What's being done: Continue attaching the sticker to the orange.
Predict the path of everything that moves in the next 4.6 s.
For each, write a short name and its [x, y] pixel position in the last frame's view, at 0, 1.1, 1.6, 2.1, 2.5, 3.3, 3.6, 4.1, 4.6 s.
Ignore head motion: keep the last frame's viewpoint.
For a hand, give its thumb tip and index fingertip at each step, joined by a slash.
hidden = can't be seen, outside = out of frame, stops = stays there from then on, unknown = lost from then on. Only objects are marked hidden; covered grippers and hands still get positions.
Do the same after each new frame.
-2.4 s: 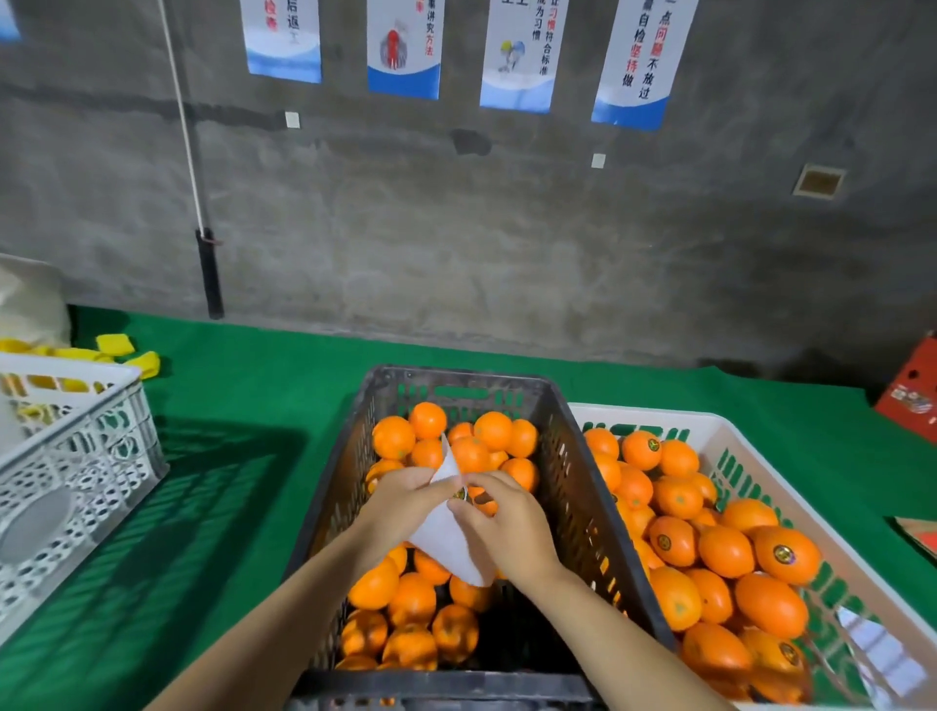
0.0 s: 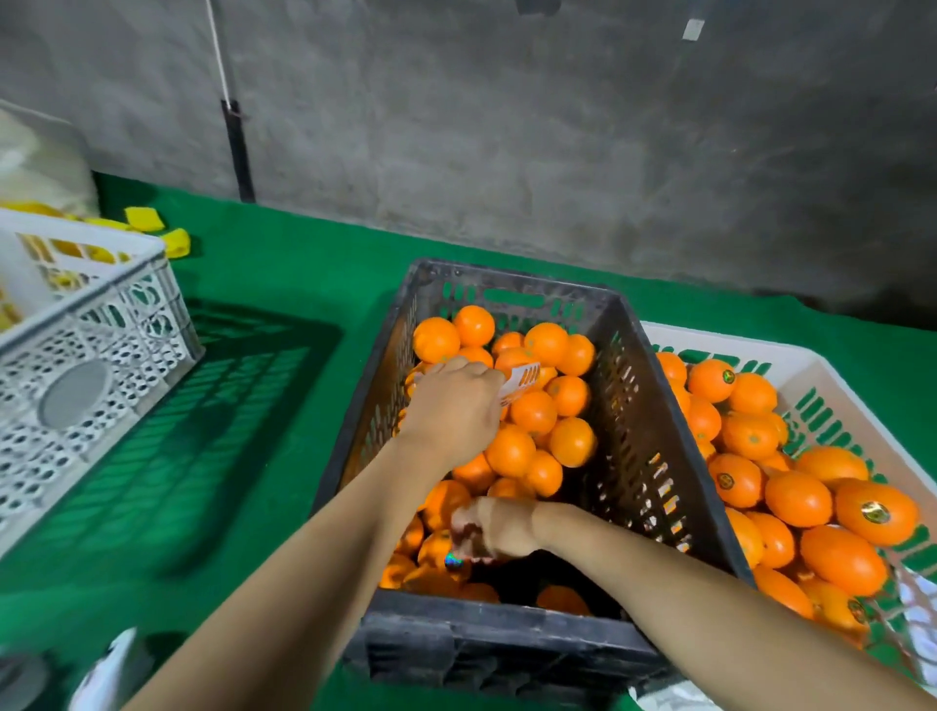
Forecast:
white sticker sheet: [515, 380] [526, 387] [524, 387] [509, 342] [508, 326] [503, 378] [488, 397] [493, 392] [495, 407]
orange: [442, 554] [442, 554] [442, 554] [441, 512] [600, 351] [740, 481] stops
round gold sticker: [454, 559] hidden [453, 554] [461, 519] [591, 363] hidden hidden hidden hidden
round gold sticker: hidden hidden hidden hidden hidden hidden [517, 376] [518, 387] [514, 395]
left hand: [494, 388]/[491, 386] [502, 394]/[505, 388] [498, 395]/[501, 387] [482, 376]/[477, 387] [479, 375]/[479, 382] [487, 361]/[487, 380] [477, 354]/[471, 357] [475, 366]/[478, 370] [504, 362]/[470, 391]

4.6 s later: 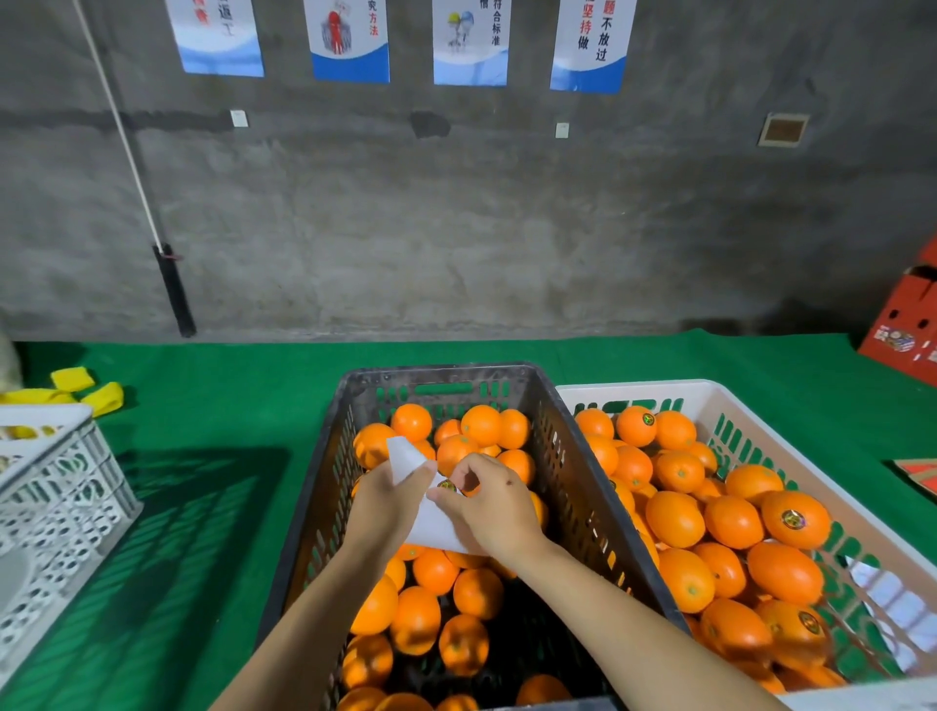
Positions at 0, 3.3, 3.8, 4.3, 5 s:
white sticker sheet: [430, 504] [400, 464] [401, 465] [401, 462] [410, 459]
orange: [403, 704] [403, 704] [403, 704] [415, 623] [605, 422]
round gold sticker: [447, 488] hidden hidden [412, 608] hidden
left hand: [432, 459]/[404, 495] [412, 467]/[401, 481] [413, 468]/[401, 480] [415, 466]/[403, 482] [418, 491]/[406, 509]

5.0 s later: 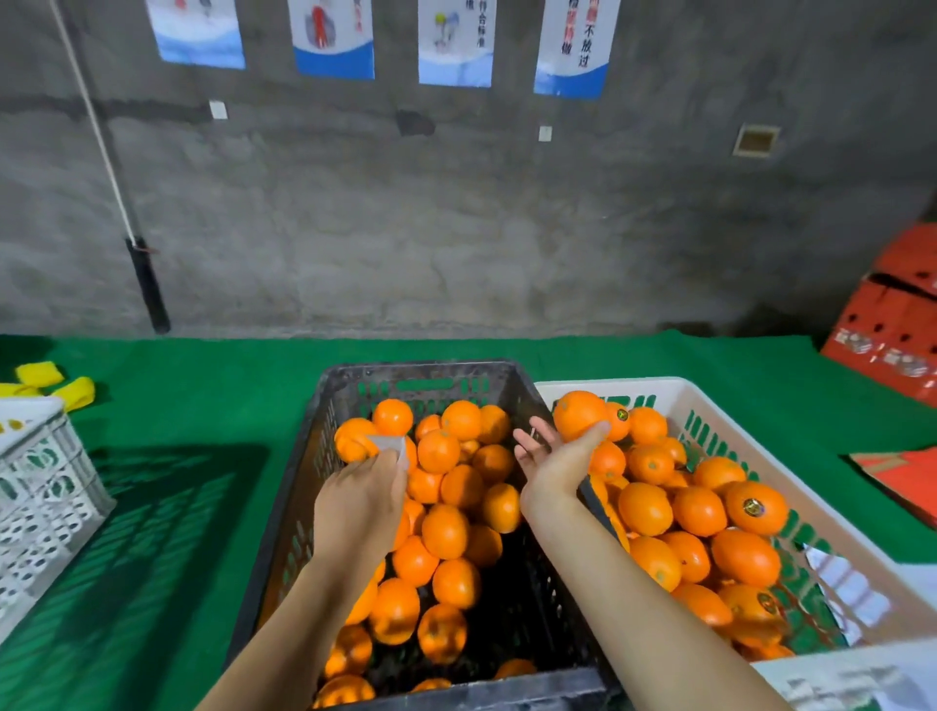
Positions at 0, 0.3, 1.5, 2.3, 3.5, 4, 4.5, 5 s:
white sticker sheet: [391, 450] [391, 453] [415, 522] [383, 470] [381, 473] [385, 474] [384, 475] [391, 461]
orange: [580, 415] [630, 428] stops
orange: [363, 600] [363, 600] [363, 600] [363, 600] [363, 600] [363, 600] [346, 600] [448, 516]
round gold sticker: hidden hidden hidden [399, 530] hidden [356, 581] hidden hidden
left hand: [398, 482]/[386, 498] [398, 480]/[386, 495] [398, 461]/[398, 472] [358, 446]/[361, 476] [361, 437]/[358, 475] [365, 437]/[359, 475] [365, 441]/[361, 477] [383, 448]/[374, 487]
right hand: [602, 427]/[536, 420] [600, 419]/[548, 416] [415, 477]/[409, 480] [408, 523]/[413, 542] unknown

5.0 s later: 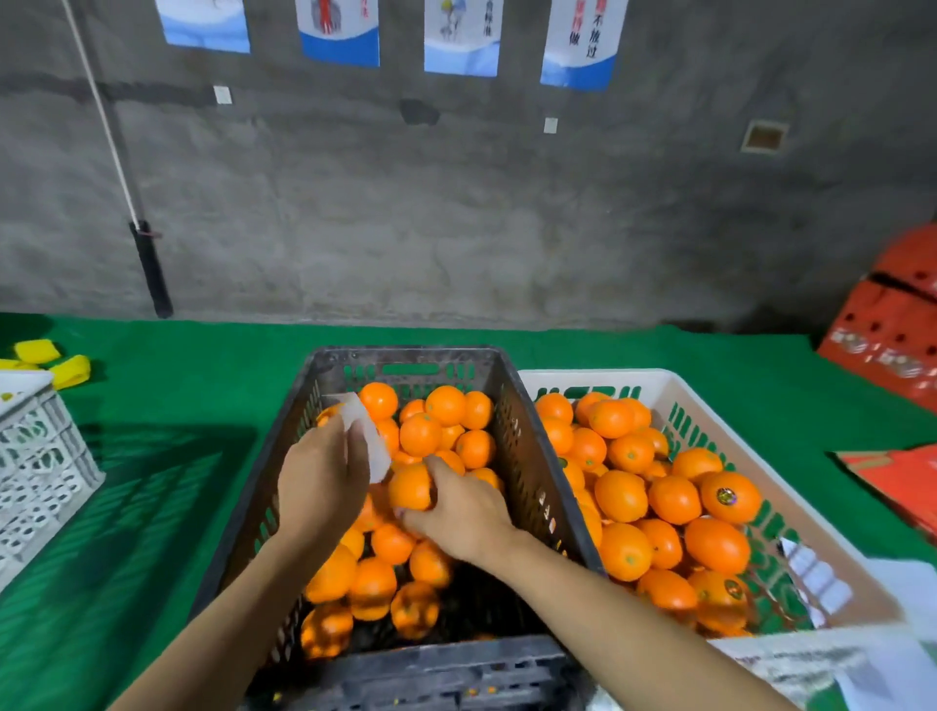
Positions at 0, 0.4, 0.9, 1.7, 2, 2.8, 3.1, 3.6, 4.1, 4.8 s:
white sticker sheet: [363, 437] [378, 448] [375, 497] [393, 533] [413, 527] [403, 558] [404, 564] [429, 557] [443, 493] [442, 499]
orange: [411, 488] [564, 420] [632, 446] stops
left hand: [355, 424]/[345, 461] [378, 469]/[370, 495] [361, 460]/[360, 491] [331, 469]/[350, 481] [360, 468]/[349, 451] [383, 490]/[391, 501] [384, 488]/[395, 506] [380, 492]/[384, 505] [370, 497]/[359, 516] [352, 499]/[339, 505]
right hand: [394, 509]/[415, 464] [554, 414]/[559, 432] [500, 416]/[520, 404] [400, 451]/[394, 453] [406, 456]/[402, 454] [393, 473]/[386, 462] [407, 474]/[392, 461] [419, 485]/[403, 468] [479, 461]/[466, 444] [467, 460]/[458, 452]

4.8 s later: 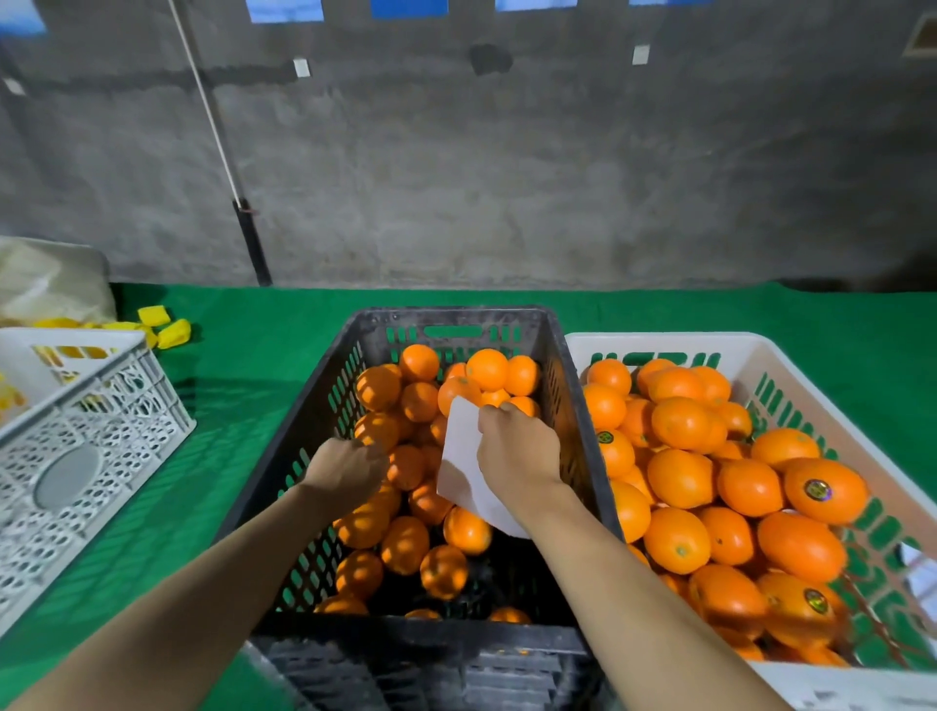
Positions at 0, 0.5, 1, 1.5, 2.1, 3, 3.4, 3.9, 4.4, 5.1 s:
white sticker sheet: [467, 466] [468, 472] [467, 484] [470, 495] [428, 499] [422, 433] [420, 409] [431, 437] [424, 435] [428, 473]
orange: [362, 522] [362, 522] [363, 523] [415, 440] [432, 425] [411, 476] [532, 351] [617, 383] [663, 566] [663, 566]
round gold sticker: hidden hidden hidden [424, 434] [424, 443] [425, 460] [534, 358] hidden hidden [680, 572]
left hand: [382, 459]/[372, 464] [376, 503]/[371, 501] [353, 543]/[367, 503] [426, 477]/[398, 404] [439, 464]/[425, 392] [423, 454]/[417, 439] [410, 440]/[387, 439] [416, 417]/[417, 404] [435, 424]/[443, 414] [431, 407]/[437, 426]
right hand: [494, 427]/[486, 419] [492, 429]/[485, 432] [487, 436]/[482, 440] [491, 441]/[484, 435] [402, 448]/[429, 443] [414, 515]/[416, 438] [509, 376]/[564, 329] [575, 406]/[656, 358] [435, 415]/[441, 394] [437, 423]/[433, 416]

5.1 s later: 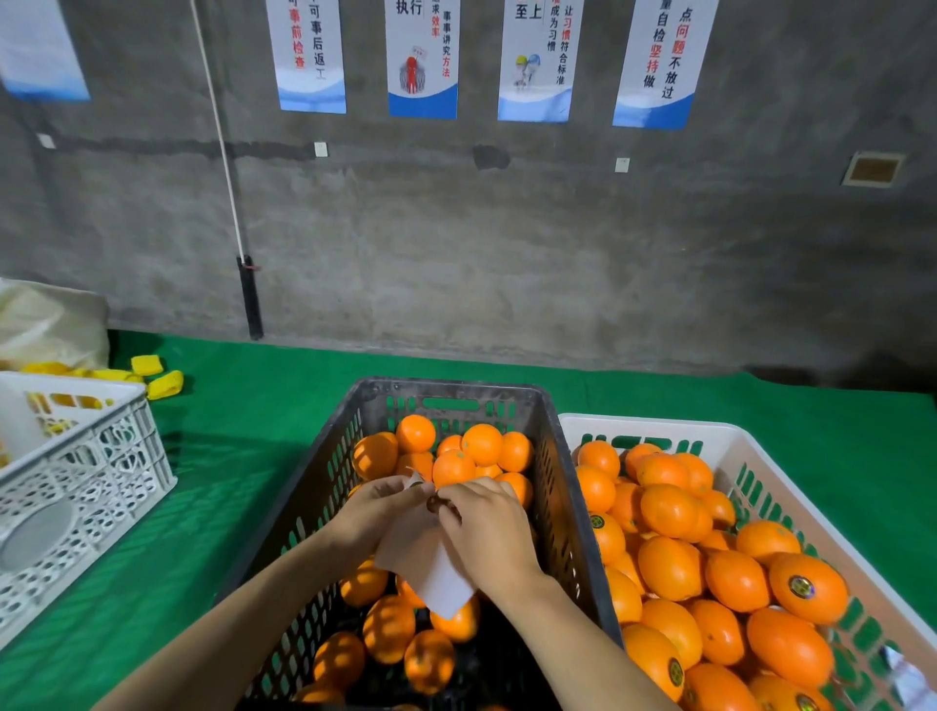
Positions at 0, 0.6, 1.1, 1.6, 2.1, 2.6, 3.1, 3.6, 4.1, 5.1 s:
white sticker sheet: [425, 551] [401, 492] [384, 507] [395, 507] [392, 510] [397, 513] [396, 510] [397, 508] [422, 458] [462, 513]
orange: [452, 556] [452, 556] [452, 556] [452, 556] [452, 556] [452, 556] [452, 556] [449, 559] [471, 466] [623, 506]
round gold sticker: [435, 503] [458, 517] [450, 553] [448, 554] [447, 553] [449, 554] [458, 529] [468, 501] [479, 468] hidden
left hand: [433, 483]/[436, 502] [380, 475]/[374, 477] [367, 474]/[365, 460] [383, 473]/[375, 472] [385, 474]/[375, 483] [387, 481]/[374, 494] [388, 480]/[375, 493] [386, 478]/[375, 487] [406, 436]/[397, 457] [442, 485]/[434, 511]
right hand: [438, 499]/[433, 492] [470, 521]/[472, 530] [462, 557]/[455, 559] [452, 552]/[450, 551] [444, 549]/[451, 543] [465, 542]/[461, 546] [456, 538]/[456, 528] [462, 554]/[433, 518] [451, 501]/[477, 430] [608, 496]/[601, 480]

